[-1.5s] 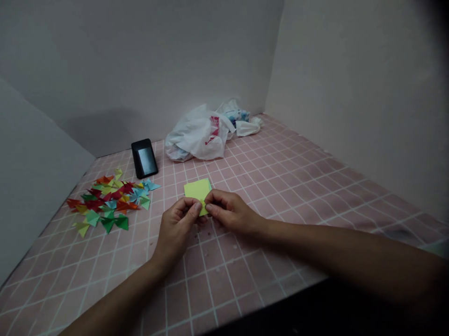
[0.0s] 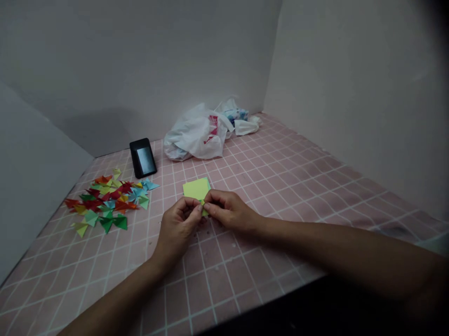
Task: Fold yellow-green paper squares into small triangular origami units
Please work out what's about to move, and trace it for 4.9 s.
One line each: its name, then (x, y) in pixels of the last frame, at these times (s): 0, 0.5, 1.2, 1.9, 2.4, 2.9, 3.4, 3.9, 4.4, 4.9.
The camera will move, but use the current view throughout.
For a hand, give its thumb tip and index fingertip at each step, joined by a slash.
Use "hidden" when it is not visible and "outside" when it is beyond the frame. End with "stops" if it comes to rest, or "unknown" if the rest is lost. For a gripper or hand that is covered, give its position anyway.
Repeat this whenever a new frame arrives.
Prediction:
left hand: (204, 206)/(201, 210) (201, 204)/(199, 209) (203, 205)/(201, 208) (204, 206)/(202, 209) (203, 205)/(202, 209) (203, 204)/(200, 211) (200, 208)/(199, 205) (195, 209)/(196, 204) (200, 210)/(196, 207) (199, 207)/(200, 208)
right hand: (203, 207)/(209, 214) (202, 207)/(207, 213) (202, 205)/(207, 208) (202, 207)/(208, 211) (203, 206)/(207, 209) (204, 207)/(210, 213) (204, 205)/(207, 207) stops

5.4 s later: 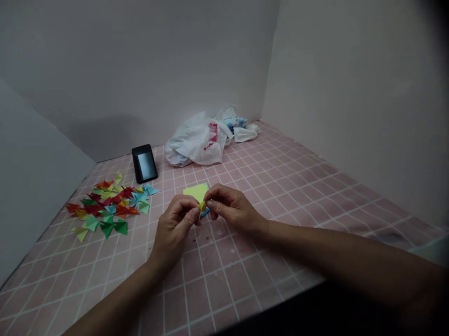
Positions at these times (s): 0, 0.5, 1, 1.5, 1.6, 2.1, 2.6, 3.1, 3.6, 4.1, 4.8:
small yellow-green folded origami unit: (201, 206) (202, 211) (202, 207) (201, 206) (201, 206) (199, 205) (201, 206) (196, 205) (203, 217) (204, 224) (203, 216)
left hand: (199, 208)/(201, 212) (201, 210)/(202, 214) (198, 207)/(200, 212) (198, 207)/(198, 211) (197, 207)/(198, 210) (196, 205)/(196, 211) (198, 205)/(198, 210) (195, 202)/(191, 204) (199, 210)/(199, 211) (199, 216)/(200, 217) (196, 209)/(198, 206)
right hand: (205, 205)/(206, 205) (204, 206)/(206, 206) (205, 208)/(206, 203) (208, 203)/(201, 204) (208, 203)/(201, 204) (208, 203)/(197, 203) (207, 204)/(202, 205) (206, 213)/(204, 219) (207, 203)/(208, 207) (203, 215)/(201, 214) (206, 209)/(208, 210)

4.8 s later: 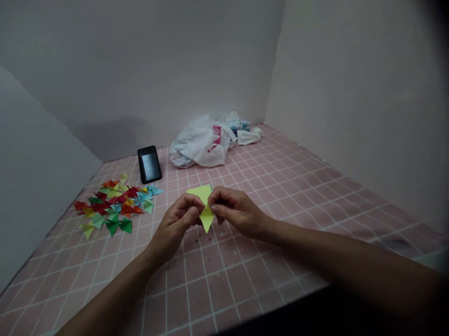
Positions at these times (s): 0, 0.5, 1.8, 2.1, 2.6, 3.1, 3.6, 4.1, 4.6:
small yellow-green folded origami unit: (206, 217) (204, 210) (205, 206) (205, 213) (203, 209) (206, 212) stops
left hand: (200, 209)/(202, 207) (201, 212)/(203, 212) (197, 213)/(202, 212) (202, 213)/(203, 216) (202, 209)/(199, 210) (201, 209)/(203, 211) stops
right hand: (210, 210)/(211, 211) (209, 208)/(207, 211) (215, 207)/(214, 212) (215, 202)/(216, 205) (207, 210)/(209, 207) stops

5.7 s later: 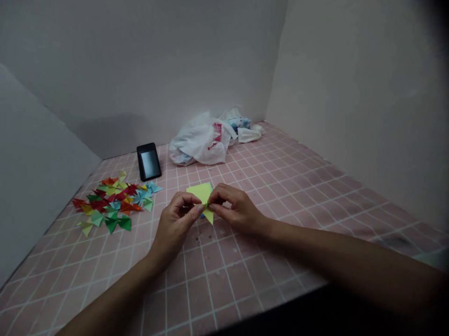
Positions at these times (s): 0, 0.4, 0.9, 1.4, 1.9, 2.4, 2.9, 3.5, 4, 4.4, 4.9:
small yellow-green folded origami unit: (208, 213) (207, 213) (208, 211) (185, 187) (136, 187) (87, 231) (93, 236) (97, 236) stops
left hand: (202, 206)/(200, 205) (203, 206)/(202, 213) (207, 209)/(204, 202) (187, 188)/(183, 188) (138, 186)/(135, 188) (72, 227)/(69, 223) (93, 240)/(91, 236) (154, 247)/(162, 242) (194, 205)/(197, 195) (197, 203)/(199, 199) (198, 204)/(199, 201)
right hand: (210, 205)/(212, 209) (210, 207)/(212, 211) (210, 205)/(212, 208) (210, 199)/(211, 198) (211, 200)/(211, 202) (208, 203)/(210, 207) (208, 203)/(210, 208) (285, 125)/(290, 132) (232, 179)/(230, 184) (209, 201)/(206, 199) (209, 202)/(211, 207)

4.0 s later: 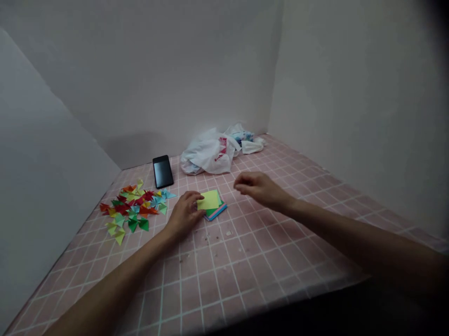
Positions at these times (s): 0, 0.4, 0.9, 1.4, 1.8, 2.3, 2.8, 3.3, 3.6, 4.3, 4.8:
yellow-green paper square: (208, 200) (208, 200) (209, 200) (209, 201) (208, 198) (208, 203) (214, 209) (211, 203) stops
left hand: (203, 210)/(206, 201) (205, 208)/(207, 205) (207, 208)/(208, 206) (208, 208)/(208, 206) (206, 207)/(206, 197) (198, 199)/(198, 203) (208, 202)/(205, 209) (206, 203)/(204, 202) (201, 203)/(201, 203) (199, 201)/(203, 201) (204, 203)/(204, 207)
right hand: (237, 186)/(235, 190) (217, 207)/(214, 204) (216, 207)/(218, 212) (217, 206)/(217, 212) (218, 197)/(220, 203) (216, 202)/(217, 196) (217, 192)/(226, 202) (215, 199)/(216, 198) (220, 202)/(216, 200) (217, 194)/(212, 196) (215, 200)/(218, 204)

